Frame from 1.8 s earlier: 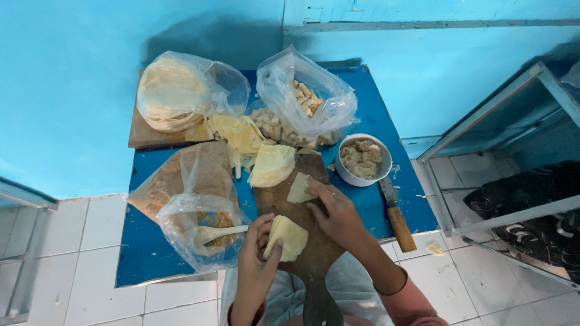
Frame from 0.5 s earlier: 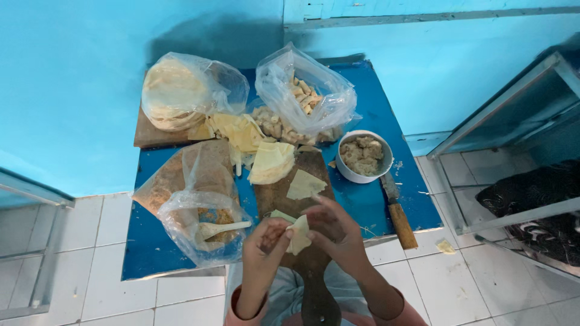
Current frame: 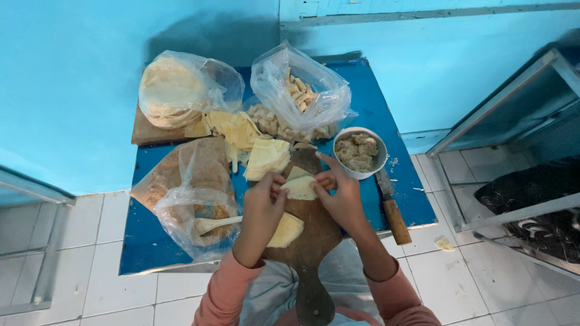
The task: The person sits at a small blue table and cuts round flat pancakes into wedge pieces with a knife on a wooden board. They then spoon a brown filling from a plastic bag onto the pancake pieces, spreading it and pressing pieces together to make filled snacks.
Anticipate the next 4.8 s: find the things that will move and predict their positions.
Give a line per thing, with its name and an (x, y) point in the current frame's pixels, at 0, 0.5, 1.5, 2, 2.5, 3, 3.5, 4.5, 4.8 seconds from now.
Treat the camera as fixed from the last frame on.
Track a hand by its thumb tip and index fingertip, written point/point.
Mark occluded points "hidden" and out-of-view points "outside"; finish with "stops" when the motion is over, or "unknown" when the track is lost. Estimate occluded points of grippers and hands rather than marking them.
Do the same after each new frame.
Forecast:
small stack of yellow pancake wedges: (285, 230) (285, 230) (278, 226) (284, 223) (277, 226) (282, 236) (275, 235) (283, 238) (287, 240)
thin pancake wedge: hidden hidden hidden (313, 171) (299, 197) (305, 197) stops
thin pancake wedge: hidden hidden hidden hidden hidden hidden (318, 216) (307, 208) (307, 208)
left hand: (287, 189)/(282, 180) (290, 195)/(288, 191) (262, 228)/(254, 220) (277, 227)/(264, 218) (270, 232)/(260, 232) (275, 238)/(275, 231) (268, 241)/(262, 227) (278, 247)/(276, 229) (285, 250)/(281, 230)
right hand: (312, 184)/(319, 156) (312, 186)/(314, 155) (290, 224)/(283, 193) (326, 183)/(329, 161) (309, 209)/(307, 186) (290, 247)/(295, 220) (334, 210)/(338, 183) (290, 253)/(299, 227) (301, 242)/(309, 220)

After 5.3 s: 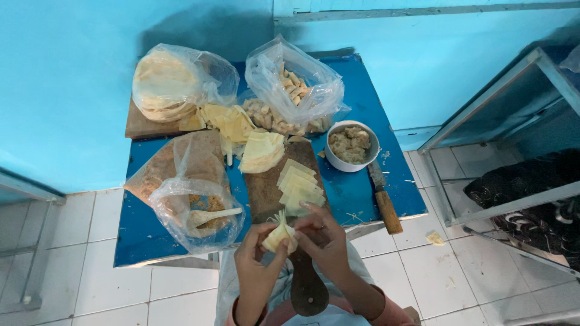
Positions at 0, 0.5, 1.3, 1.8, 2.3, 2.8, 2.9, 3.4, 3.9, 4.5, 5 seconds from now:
small stack of yellow pancake wedges: (280, 236) (261, 235) (284, 232) (274, 229) (268, 142) (264, 146) (264, 146) (262, 146) (256, 147) stops
thin pancake wedge: hidden (326, 194) (305, 211) stops
thin pancake wedge: hidden hidden hidden (321, 215) (333, 195) (304, 220) (304, 221) (312, 223) stops
left hand: (284, 243)/(276, 227) (257, 242)/(248, 229) (285, 244)/(281, 224) (268, 233)/(265, 218) (264, 137)/(266, 123) (245, 148)/(247, 140) (246, 146)/(249, 137) (244, 145)/(245, 137) (288, 210)/(287, 194) (308, 246)/(301, 224) (307, 250)/(298, 224)
right hand: (297, 234)/(304, 203) (331, 203)/(338, 186) (295, 246)/(307, 218) (336, 209)/(338, 183) (337, 198)/(353, 173) (313, 230)/(309, 214) (312, 232)/(307, 216) (352, 201)/(355, 170) (350, 176)/(339, 162) (342, 178)/(346, 145) (329, 217)/(317, 203)

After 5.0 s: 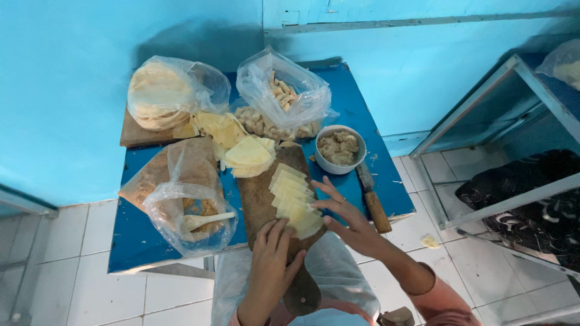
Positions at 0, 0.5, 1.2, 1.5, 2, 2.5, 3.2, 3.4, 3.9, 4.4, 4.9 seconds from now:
left hand: (302, 254)/(293, 229) (302, 254)/(296, 225) (302, 255)/(296, 226) (302, 253)/(296, 226) (302, 254)/(297, 225) (302, 254)/(299, 225) (302, 254)/(297, 226) (302, 253)/(292, 221) (298, 238)/(288, 206) (297, 238)/(287, 207) (295, 232)/(286, 203)
right hand: (322, 220)/(311, 206) (306, 240)/(303, 213) (312, 232)/(303, 214) (308, 227)/(303, 210) (303, 224)/(297, 202) (306, 220)/(305, 195) (303, 213)/(301, 194) (301, 215)/(296, 192) (298, 213)/(301, 187) (301, 214)/(294, 193) (298, 205)/(294, 183)

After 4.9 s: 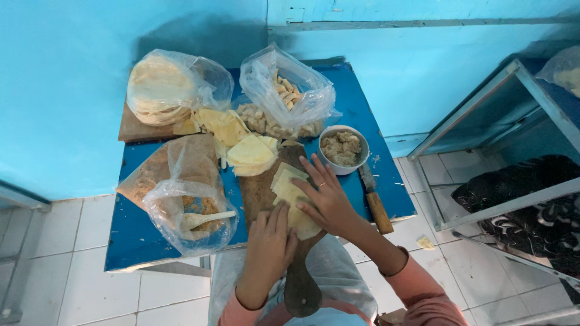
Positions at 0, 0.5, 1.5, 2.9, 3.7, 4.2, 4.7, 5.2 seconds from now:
left hand: (294, 232)/(286, 202) (293, 218)/(286, 191) (292, 217)/(286, 192) (290, 208)/(285, 182) (289, 209)/(284, 182) (289, 210)/(284, 182) (283, 217)/(278, 195) (268, 253)/(266, 241)
right hand: (298, 205)/(294, 182) (293, 200)/(297, 176) (298, 196)/(302, 176) (293, 185)/(299, 164) (291, 181)/(293, 153) (290, 183)/(292, 158) (269, 197)/(260, 170) (223, 218)/(204, 191)

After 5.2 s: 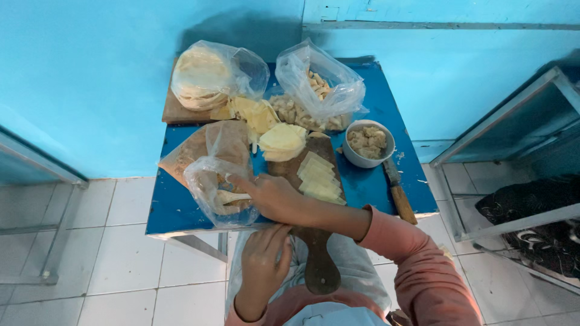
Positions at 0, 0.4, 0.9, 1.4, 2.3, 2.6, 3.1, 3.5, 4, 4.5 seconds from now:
white plastic spoon: (237, 197) (235, 180) (235, 174) (247, 187) (247, 186) (276, 179) (343, 199) (337, 211) (323, 219) (322, 221)
left hand: (286, 238)/(286, 226) (213, 202)/(194, 198) (210, 196)/(209, 197) (218, 206)/(207, 200) (218, 208)/(205, 199) (225, 217)/(207, 206) (308, 220)/(299, 212) (305, 218)/(300, 218) (292, 222)/(287, 214) (293, 222)/(289, 217)
right hand: (245, 202)/(230, 175) (250, 181)/(240, 156) (247, 184)/(235, 165) (259, 183)/(262, 158) (264, 177)/(271, 157) (298, 172)/(310, 151) (368, 198)/(387, 181) (362, 213)/(381, 200) (351, 228)/(368, 221) (349, 235)/(365, 232)

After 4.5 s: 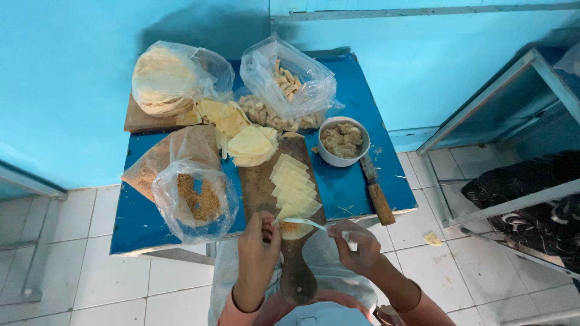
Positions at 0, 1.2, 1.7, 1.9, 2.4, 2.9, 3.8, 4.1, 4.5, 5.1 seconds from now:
thin pancake wedge: (298, 204) (298, 204) (298, 204) (298, 204) (298, 204) (298, 204) (286, 198) (286, 198) hidden hidden
thin pancake wedge: (294, 225) (294, 223) (291, 221) (290, 218) (289, 218) (289, 215) (288, 209) (284, 208) (285, 202) (281, 200)
white plastic spoon: (305, 222) (216, 204) stops
left hand: (276, 224)/(271, 220) (287, 232)/(289, 221) (286, 232)/(286, 222) (287, 234)/(288, 226) (292, 241)/(290, 227) (288, 234)/(289, 226) (284, 225)/(285, 219) (282, 219)/(284, 213) (282, 222)/(281, 215) (280, 208)/(278, 202)
right hand: (334, 233)/(349, 231) (308, 229)/(322, 200) (297, 233)/(305, 216) (296, 239)/(300, 221) (300, 237)/(299, 216) (298, 228)/(298, 205) (297, 221)/(292, 196) (296, 221)/(289, 202) (294, 218)/(287, 196) (293, 214)/(281, 193)

